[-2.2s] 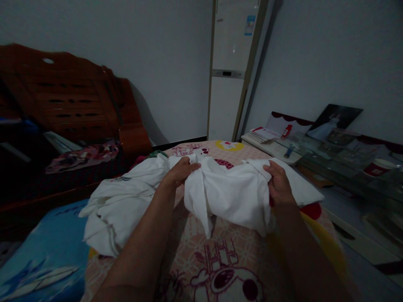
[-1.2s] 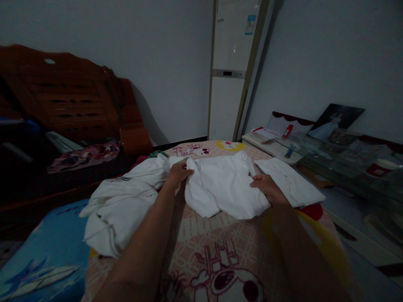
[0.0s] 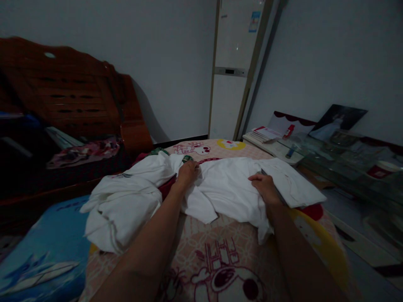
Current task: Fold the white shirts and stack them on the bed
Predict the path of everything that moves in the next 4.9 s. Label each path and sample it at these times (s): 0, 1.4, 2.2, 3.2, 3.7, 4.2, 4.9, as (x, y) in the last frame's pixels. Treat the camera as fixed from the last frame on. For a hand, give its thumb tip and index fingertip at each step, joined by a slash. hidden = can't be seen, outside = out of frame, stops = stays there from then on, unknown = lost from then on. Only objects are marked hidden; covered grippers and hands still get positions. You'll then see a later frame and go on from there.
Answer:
white shirt: (228, 191) (231, 196) (225, 193) (221, 174) (225, 185) stops
left hand: (196, 170)/(199, 167) (214, 193)/(219, 192) (197, 179)/(192, 180) (194, 152)/(185, 138) (196, 173)/(192, 165) (187, 177)/(192, 169) (186, 177)/(189, 169)
right hand: (254, 182)/(248, 179) (250, 179)/(246, 165) (251, 187)/(250, 176) (252, 169)/(260, 152) (257, 180)/(261, 177) (272, 174)/(269, 170) (260, 177)/(268, 171)

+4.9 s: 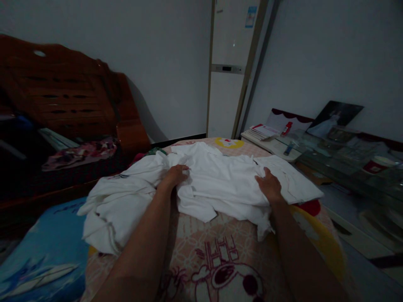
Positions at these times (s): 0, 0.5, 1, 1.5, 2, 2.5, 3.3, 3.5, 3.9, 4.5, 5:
white shirt: (223, 185) (222, 184) (225, 181) (218, 179) (221, 176) (226, 180) (227, 196) (226, 196) (226, 196) (219, 197) (220, 195)
left hand: (184, 177)/(187, 169) (183, 177)/(188, 170) (185, 176)/(188, 168) (183, 175)/(186, 168) (206, 222)/(217, 210) (199, 204)/(195, 199) (200, 206)/(192, 223) (206, 205)/(196, 213) (201, 208)/(200, 211) (188, 190)/(188, 187) (181, 194)/(184, 182)
right hand: (258, 175)/(266, 169) (249, 164)/(250, 163) unknown

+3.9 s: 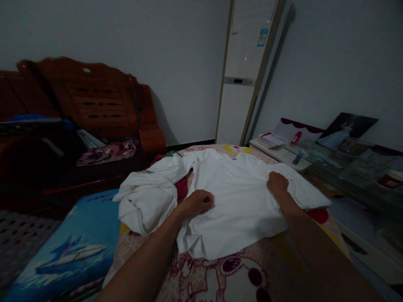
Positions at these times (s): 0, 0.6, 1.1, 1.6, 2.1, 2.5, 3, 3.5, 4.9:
white shirt: (234, 197) (228, 197) (229, 196) (231, 196) (228, 194) (230, 194) (229, 200) (232, 200) (225, 199)
left hand: (212, 206)/(210, 208) (200, 189)/(200, 186) (194, 192)/(197, 182) (210, 197)/(214, 193) (247, 238)/(249, 234) (250, 237)/(246, 237) (250, 268)/(251, 270) (242, 240)/(247, 245) (235, 233)/(239, 210)
right hand: (271, 180)/(269, 179) (260, 208)/(259, 210) (258, 228)/(249, 224) (249, 218)/(248, 222) (250, 218)/(248, 219) (252, 219)/(249, 219) (255, 238)/(267, 245) (258, 250)/(260, 256) (233, 167)/(232, 170)

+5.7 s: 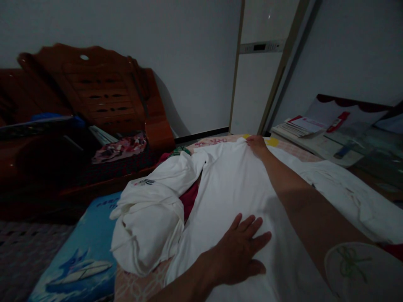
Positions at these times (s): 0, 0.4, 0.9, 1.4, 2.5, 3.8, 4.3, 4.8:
white shirt: (242, 201) (244, 200) (241, 200) (255, 207) (266, 229) (270, 239) (269, 231) (262, 220)
right hand: (249, 142)/(244, 141) (242, 154)/(239, 146) (235, 160)/(236, 152) (279, 199)/(275, 187) outside outside outside (256, 253)/(251, 252)

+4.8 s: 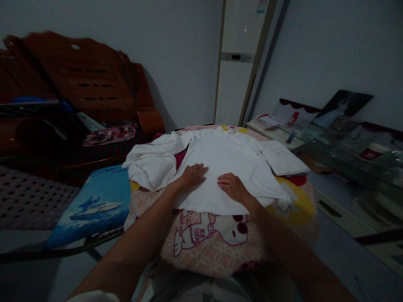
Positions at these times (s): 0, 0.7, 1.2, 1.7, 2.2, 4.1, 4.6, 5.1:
right hand: (220, 185)/(217, 185) (260, 171)/(259, 169) (270, 177)/(273, 178) (278, 174)/(274, 167) (288, 179)/(283, 178) (258, 142)/(255, 138) unknown

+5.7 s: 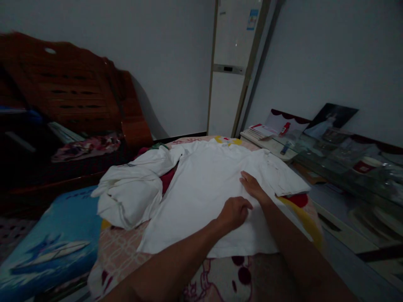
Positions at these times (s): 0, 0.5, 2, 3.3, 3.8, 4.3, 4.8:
white shirt: (214, 189) (213, 193) (216, 192) (218, 192) (232, 192) (230, 191) (233, 191)
left hand: (244, 208)/(253, 209) (182, 165)/(179, 161) unknown
right hand: (241, 178)/(240, 172) (237, 182)/(238, 175) (236, 184)/(238, 175) (216, 201)/(212, 191) (210, 203)/(204, 198) (206, 207)/(205, 209) (211, 205)/(208, 201)

